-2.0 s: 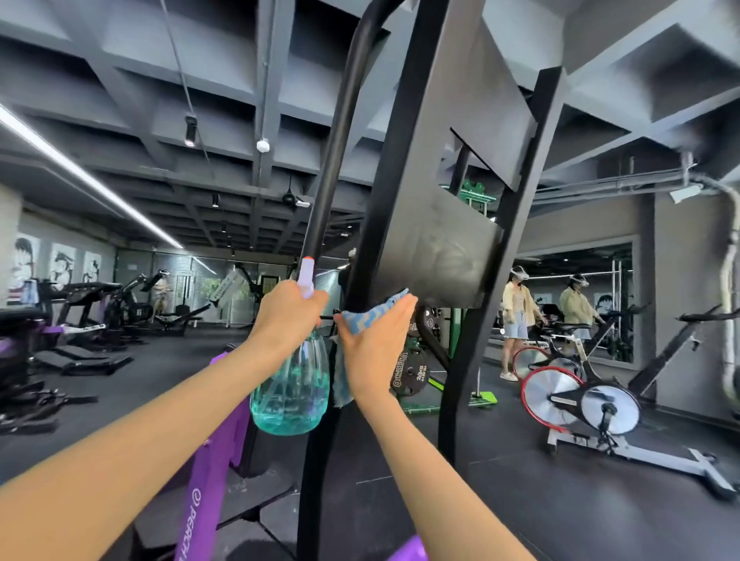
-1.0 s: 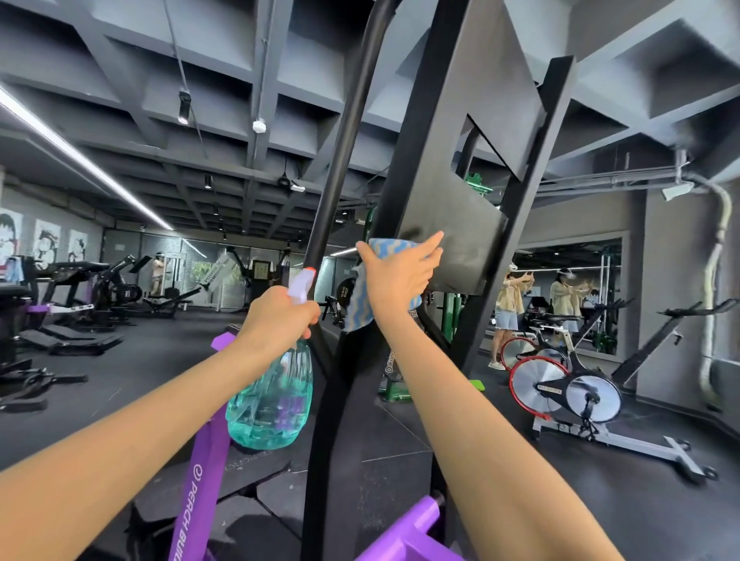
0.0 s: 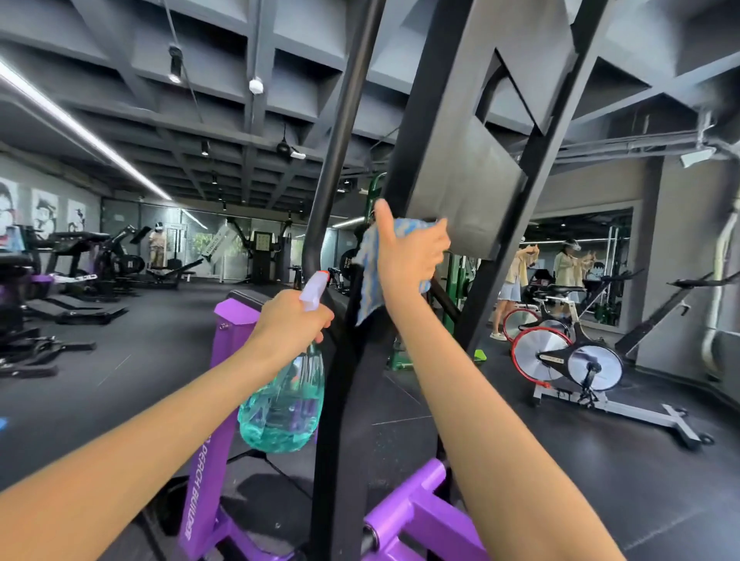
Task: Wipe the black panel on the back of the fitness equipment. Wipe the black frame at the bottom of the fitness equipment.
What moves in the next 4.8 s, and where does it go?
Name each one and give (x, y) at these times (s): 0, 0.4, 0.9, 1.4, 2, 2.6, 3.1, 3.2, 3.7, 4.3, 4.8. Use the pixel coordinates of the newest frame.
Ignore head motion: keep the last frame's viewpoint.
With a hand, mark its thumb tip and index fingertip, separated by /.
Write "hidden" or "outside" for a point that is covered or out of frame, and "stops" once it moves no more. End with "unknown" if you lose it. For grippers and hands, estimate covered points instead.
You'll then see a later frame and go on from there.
teal spray bottle: (286, 397) (283, 454) (272, 482) (299, 533) (273, 552) (264, 541) outside outside outside outside outside
blue patterned cleaning cloth: (379, 254) (355, 373) (364, 314) (347, 449) (347, 444) (341, 450) (337, 529) (338, 551) outside (337, 520) (341, 515)
left hand: (326, 314)/(335, 307) (316, 370)/(319, 385) (305, 386)/(311, 400) (331, 423)/(320, 441) (332, 425)/(319, 417) (313, 425)/(302, 434) (320, 517)/(339, 500) (327, 532)/(344, 510) outside outside outside
right hand: (371, 211)/(441, 224) (323, 361)/(395, 346) (350, 283)/(423, 284) (328, 443)/(378, 417) (317, 412)/(384, 397) (313, 424)/(379, 408) (318, 530)/(368, 481) (321, 558)/(365, 503) outside (300, 531)/(351, 500) (324, 520)/(349, 491)

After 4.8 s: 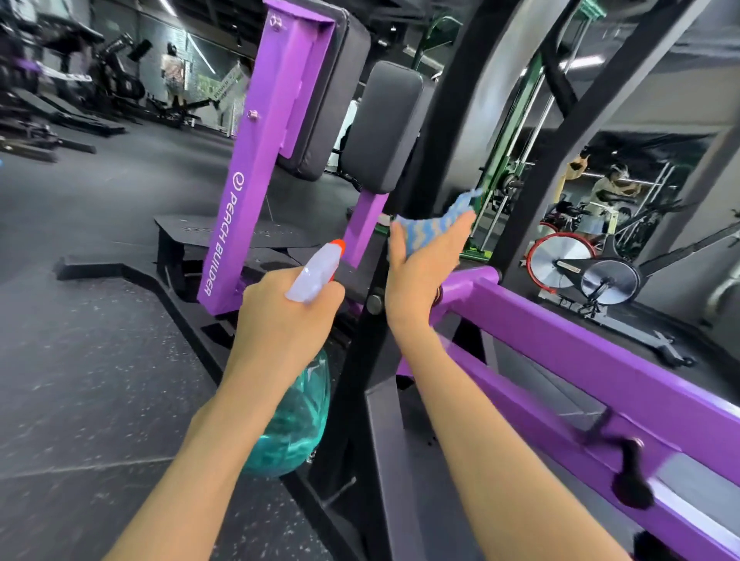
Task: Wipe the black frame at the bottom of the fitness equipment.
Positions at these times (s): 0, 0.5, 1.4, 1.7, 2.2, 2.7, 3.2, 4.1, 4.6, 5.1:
teal spray bottle: (295, 414) (314, 441) (319, 486) (313, 549) (296, 548) outside outside outside stops
blue patterned cleaning cloth: (428, 229) (404, 293) (391, 420) (400, 498) (389, 411) (390, 407) (383, 402) (412, 545) (422, 560) (423, 560)
left hand: (329, 279)/(335, 298) (346, 324)/(345, 343) (362, 381)/(384, 382) (373, 440)/(386, 420) (327, 466)/(313, 488) (311, 527)/(311, 505) (311, 545)/(301, 525) (311, 538)/(295, 521) (309, 539)/(293, 521) (310, 539)/(288, 520)
right hand: (406, 231)/(445, 204) (379, 288)/(440, 267) (357, 446)/(390, 433) (373, 512)/(399, 492) (354, 402)/(393, 379) (357, 391)/(394, 370) (389, 377)/(399, 367) (415, 530)/(428, 513) outside/(422, 537) outside

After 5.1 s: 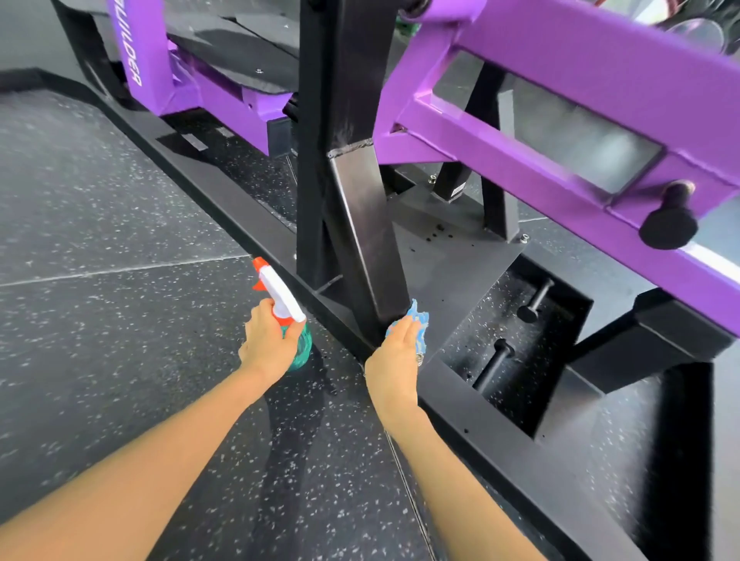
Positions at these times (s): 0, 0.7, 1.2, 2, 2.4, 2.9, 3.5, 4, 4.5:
teal spray bottle: (297, 342) (293, 349) (294, 349) (304, 358) (295, 363) (276, 360) (240, 344) stops
blue patterned cleaning cloth: (412, 327) (387, 272) (375, 307) (380, 317) (353, 222) (402, 338) (312, 282) (298, 230) (299, 280)
left hand: (299, 317)/(277, 304) (289, 326)/(272, 320) (295, 329)/(277, 315) (308, 339)/(297, 321) (310, 339)/(302, 320) (273, 328)/(260, 322) (236, 318)/(225, 302) (239, 322)/(227, 302) (240, 321)/(224, 296)
right hand: (388, 366)/(392, 346) (356, 299)/(399, 268) (350, 305)/(412, 267) (346, 312)/(406, 271) (317, 226)/(389, 177) (386, 328)/(413, 294) (298, 303)/(282, 278) (326, 271)/(309, 258) (293, 306)/(273, 274)

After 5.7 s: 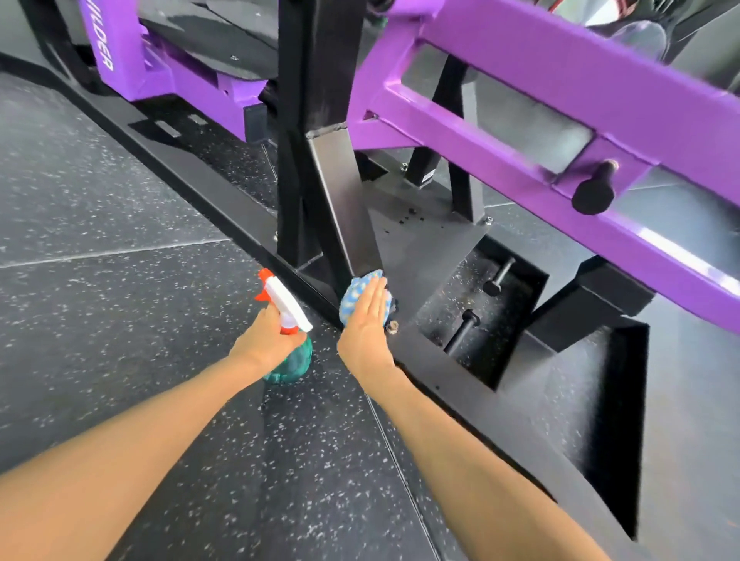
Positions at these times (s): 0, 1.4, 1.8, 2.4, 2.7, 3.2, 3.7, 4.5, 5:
teal spray bottle: (289, 353) (364, 370) (374, 374) (391, 379) (449, 410) (470, 421) (440, 417) (440, 427) (392, 383)
blue patterned cleaning cloth: (363, 298) (399, 360) (455, 398) (497, 426) (511, 421) (510, 426) (521, 361) (516, 369) (497, 374)
left hand: (305, 332)/(287, 311) (373, 362)/(371, 349) unknown
right hand: (357, 337)/(376, 298) (410, 373)/(415, 349) (448, 387)/(456, 372) (511, 413)/(505, 380) (520, 407)/(521, 378) (520, 411)/(526, 387) (520, 365)/(522, 344) (520, 388)/(513, 356) (507, 368)/(498, 337)

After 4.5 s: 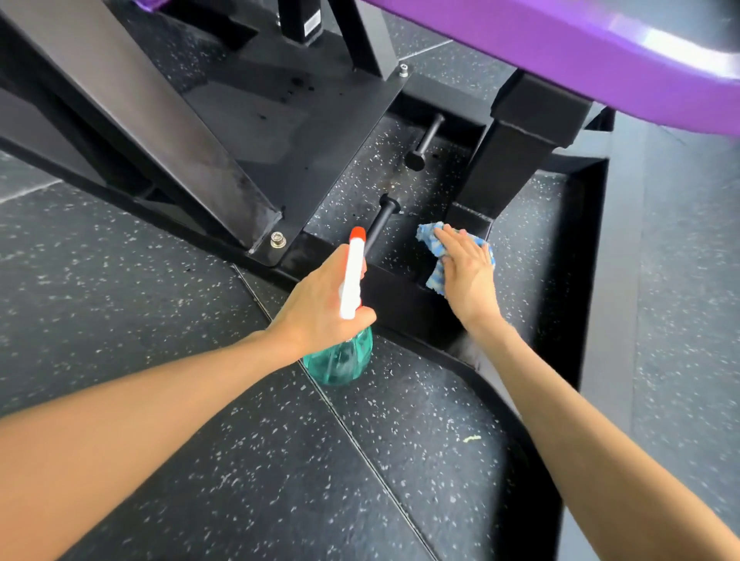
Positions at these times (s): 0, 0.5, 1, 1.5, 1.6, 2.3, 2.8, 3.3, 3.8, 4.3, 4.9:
teal spray bottle: (340, 344) (272, 308) (230, 289) (219, 295) (217, 303) (218, 305) (253, 324) (249, 323) (252, 323) (351, 354) (422, 375)
blue patterned cleaning cloth: (444, 251) (416, 263) (363, 239) (382, 255) (357, 240) (367, 269) (434, 296) (404, 301) (479, 346) (492, 363) (509, 368)
left hand: (363, 306)/(367, 256) (297, 297)/(313, 243) (236, 257)/(220, 206) (225, 259)/(202, 212) (225, 264)/(205, 217) (225, 271)/(209, 228) (269, 291)/(257, 246) (258, 293)/(245, 253) (260, 294)/(255, 252) (388, 324)/(408, 283) (469, 345)/(494, 303)
right hand: (450, 271)/(439, 237) (425, 253)/(411, 219) (375, 243)/(362, 239) (364, 230)/(350, 227) (361, 231)/(350, 228) (336, 278)/(348, 256) (428, 318)/(427, 299) (378, 287)/(406, 262) (467, 334)/(480, 299) (489, 369)/(503, 332) (511, 366)/(518, 323)

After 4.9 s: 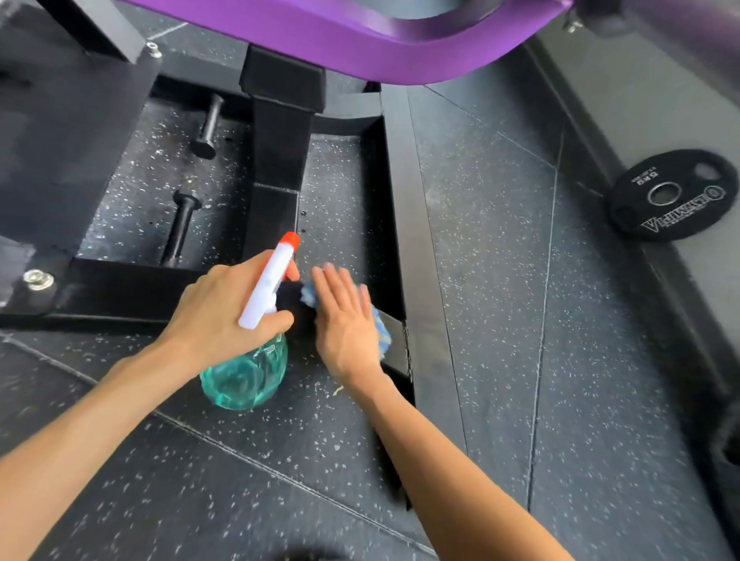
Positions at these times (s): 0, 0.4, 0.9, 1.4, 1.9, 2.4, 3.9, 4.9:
teal spray bottle: (247, 359) (267, 366) (269, 376) (261, 393) (236, 398) (232, 384) (158, 356) (50, 377)
blue patterned cleaning cloth: (347, 318) (357, 327) (422, 337) (426, 395) (413, 350) (420, 282) (405, 304) (265, 347)
left hand: (280, 314)/(296, 269) (308, 317)/(315, 276) (310, 327)/(321, 296) (306, 347)/(321, 311) (279, 347)/(296, 309) (276, 328)/(288, 288) (195, 294)/(208, 250) (85, 303)/(111, 248)
right hand: (347, 316)/(343, 277) (300, 310)/(302, 268) (416, 337)/(399, 303) (421, 395)/(397, 369) (419, 357)/(405, 324) (419, 297)/(412, 281) (402, 318)/(387, 298) (267, 360)/(261, 353)

